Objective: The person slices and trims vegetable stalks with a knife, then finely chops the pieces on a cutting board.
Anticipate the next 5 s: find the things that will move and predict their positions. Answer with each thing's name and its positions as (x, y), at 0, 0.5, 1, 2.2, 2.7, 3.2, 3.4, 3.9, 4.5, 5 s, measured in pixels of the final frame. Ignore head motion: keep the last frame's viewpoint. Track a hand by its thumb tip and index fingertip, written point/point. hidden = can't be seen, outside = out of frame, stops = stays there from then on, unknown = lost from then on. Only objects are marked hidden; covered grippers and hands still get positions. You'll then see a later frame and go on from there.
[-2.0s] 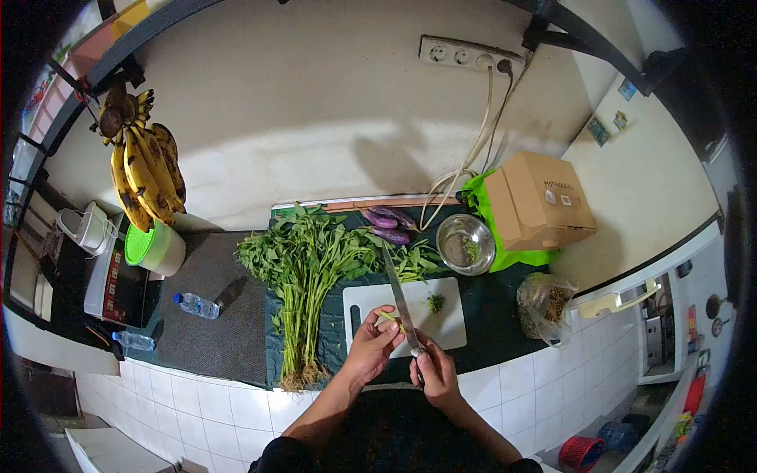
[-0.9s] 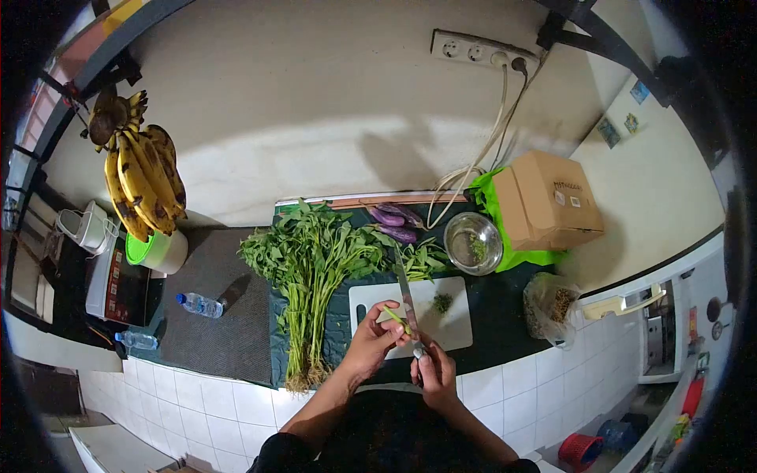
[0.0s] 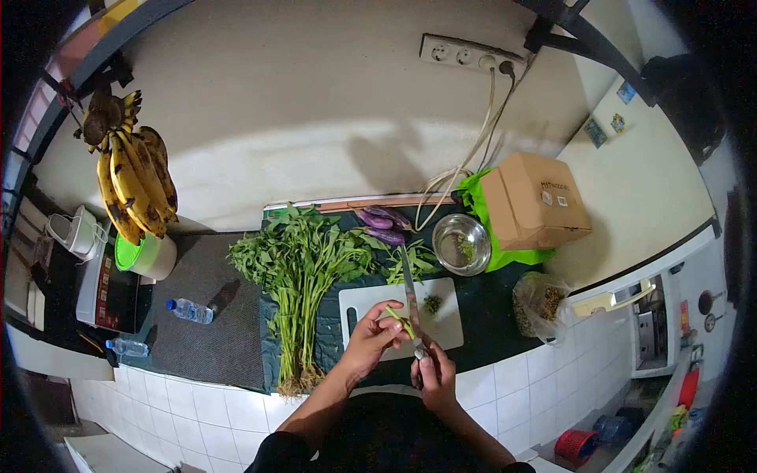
large kitchen knife with black handle: (412, 300) (396, 302) (394, 302) (399, 297) (397, 300) (391, 302) (393, 301) (387, 303) (383, 300) (371, 311)
green vegetable stalk: (400, 320) (390, 325) (393, 322) (397, 324) (402, 331) (399, 335) stops
left hand: (400, 324)/(401, 307) (389, 326)/(391, 312) (390, 322)/(393, 305) (390, 315)/(394, 300) (391, 323)/(394, 312) (388, 323)/(392, 316) (388, 324)/(390, 319) (386, 324)/(388, 322) (382, 337)/(399, 323) (387, 354)/(394, 342)
right hand: (423, 357)/(418, 335) (412, 358)/(407, 334) (410, 355)/(405, 331) (412, 350)/(405, 328) (410, 354)/(404, 331) (411, 355)/(403, 329) (411, 354)/(403, 329) (407, 357)/(401, 332) (399, 358)/(413, 324) (389, 362)/(409, 323)

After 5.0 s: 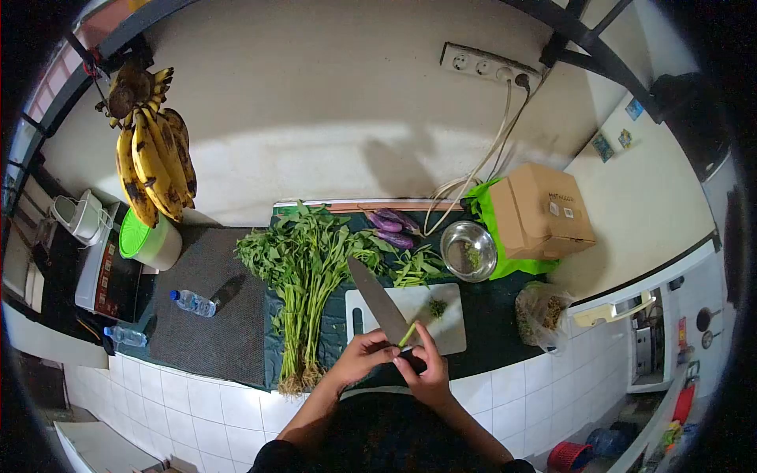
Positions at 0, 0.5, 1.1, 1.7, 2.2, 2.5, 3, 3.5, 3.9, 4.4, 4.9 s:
large kitchen knife with black handle: (383, 310) (387, 308) (425, 300) (404, 304) (419, 291) (429, 290) (403, 294) (402, 292) (399, 293) (394, 305) (390, 302)
green vegetable stalk: (407, 336) (406, 337) (378, 317) (389, 322) (399, 324) (402, 327) (399, 328) (399, 330) (399, 333) stops
left hand: (396, 352)/(404, 341) (394, 352)/(400, 343) (378, 325)/(377, 317) (378, 327)/(381, 321) (394, 325)/(403, 314) (397, 323)/(402, 307) (393, 331)/(395, 325) (393, 332)/(396, 326) (395, 334)/(398, 330) (397, 334)/(391, 317) (397, 339)/(390, 319)
right hand: (398, 361)/(420, 323) (403, 359)/(419, 324) (424, 343)/(441, 318) (413, 348)/(418, 326) (422, 344)/(410, 338) (441, 348)/(429, 344) (430, 339)/(410, 324) (428, 340)/(408, 327) (428, 342)/(406, 329) (424, 349)/(405, 333) (420, 347)/(403, 335)

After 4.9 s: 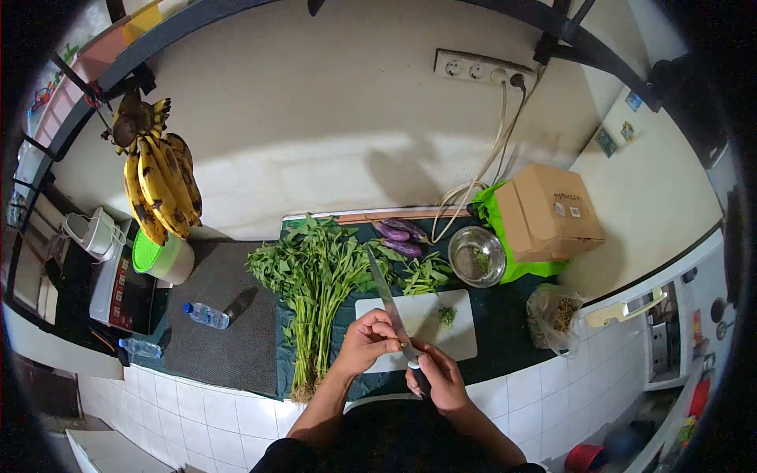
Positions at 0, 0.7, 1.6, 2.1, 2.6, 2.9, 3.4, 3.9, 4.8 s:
large kitchen knife with black handle: (392, 311) (402, 314) (396, 317) (391, 318) (395, 318) (393, 317) (387, 323) (382, 323) (388, 324)
pale green stalk slice: hidden hidden hidden hidden (422, 352) (425, 348) (419, 347) (412, 338) (412, 338)
left hand: (399, 347)/(393, 328) (401, 346)/(403, 339) (397, 345)/(399, 337) (396, 344)/(397, 338) (398, 343)/(398, 337) (399, 344)/(399, 334) (397, 346)/(397, 327) (393, 352)/(396, 321) (396, 351)/(394, 343)
right hand: (422, 355)/(406, 342) (428, 358)/(412, 343) (423, 358)/(409, 346) (418, 359)/(404, 346) (423, 358)/(409, 345) (419, 360)/(406, 352) stops

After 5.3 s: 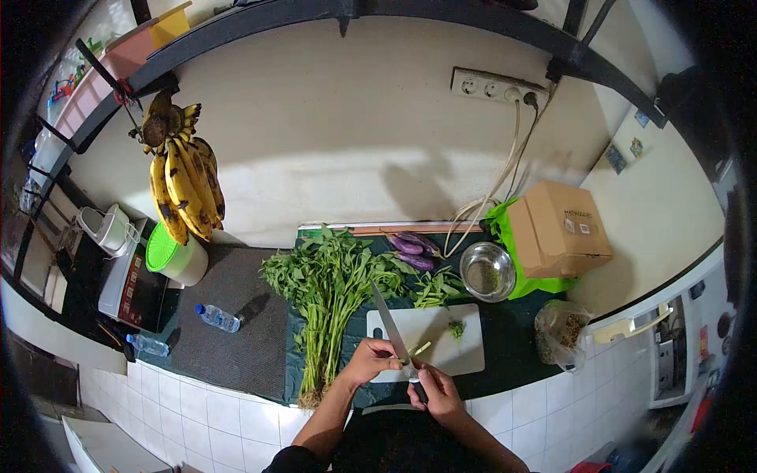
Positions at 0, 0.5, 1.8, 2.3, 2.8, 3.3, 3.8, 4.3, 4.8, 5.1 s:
large kitchen knife with black handle: (395, 337) (394, 338) (390, 339) (389, 336) (400, 334) (461, 346) (445, 368) (438, 358) (452, 355) (448, 355)
green vegetable stalk: (405, 362) (404, 362) (404, 365) (404, 365) (406, 361) (414, 340) (404, 342) (406, 351) (425, 352) (419, 347)
left hand: (401, 367)/(401, 359) (399, 367)/(399, 360) (396, 372)/(395, 364) (398, 370)/(396, 362) (402, 365)/(401, 359) (412, 345)/(404, 340) (397, 345)/(392, 336) (398, 352)/(396, 347) (420, 353)/(416, 349) (416, 355)/(412, 349)
right hand: (421, 372)/(406, 364) (420, 373)/(404, 364) (418, 375)/(402, 371) (418, 372)/(404, 372) (424, 367)/(408, 363) (473, 363)/(460, 366) (458, 385)/(453, 384) (444, 381)/(443, 381) (461, 374)/(459, 377) (453, 378)/(455, 377)

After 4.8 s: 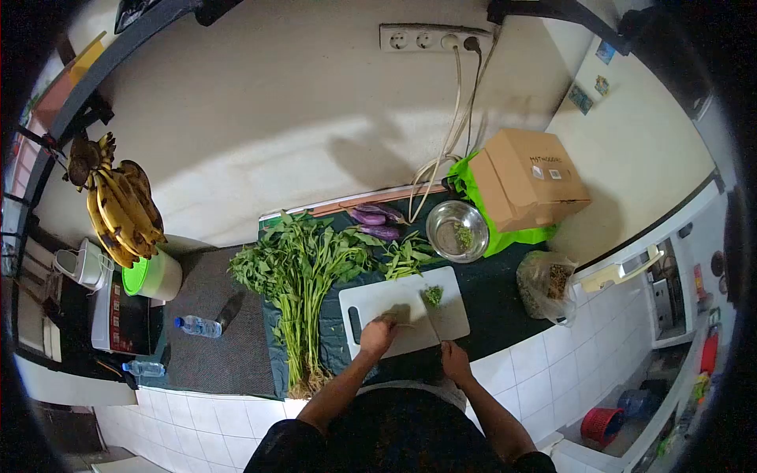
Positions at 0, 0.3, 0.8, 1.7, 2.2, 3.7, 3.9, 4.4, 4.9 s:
large kitchen knife with black handle: (432, 324) (428, 324) (424, 333) (420, 327) (422, 324) (419, 315) (418, 322) stops
left hand: (397, 327)/(393, 323) (394, 329)/(388, 324) (401, 324)/(402, 319) stops
right hand: (445, 343)/(443, 346) (436, 348)/(440, 346) (428, 352)/(435, 343) (426, 345)/(431, 343) (427, 353)/(435, 356) (425, 339)/(431, 339) (425, 345)/(431, 345) stops

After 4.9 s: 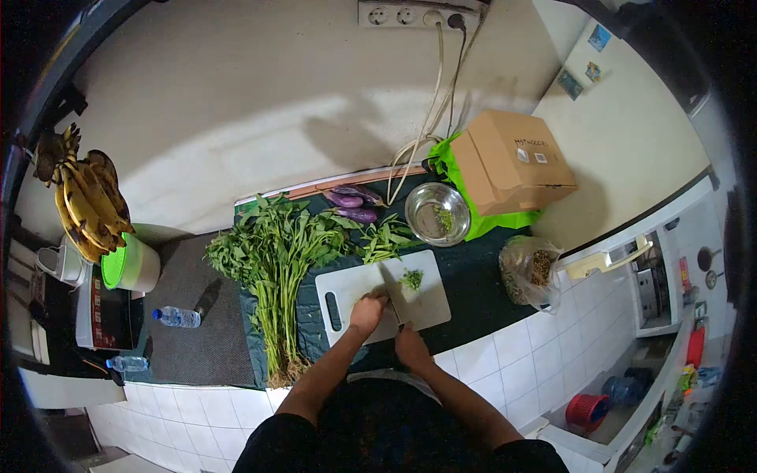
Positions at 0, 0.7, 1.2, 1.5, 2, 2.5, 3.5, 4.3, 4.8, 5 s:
large kitchen knife with black handle: (394, 309) (391, 298) (390, 297) (389, 298) (389, 300) (389, 299) (385, 298) (400, 286) (400, 313) (410, 312)
right hand: (400, 332)/(408, 330) (398, 325)/(405, 320) (397, 323)/(401, 319) (393, 327)/(401, 323) (396, 328)/(401, 325) (394, 327)/(400, 325) (395, 326)/(402, 320) (406, 306)/(416, 309) (408, 338)/(417, 338) (412, 336)/(422, 335)

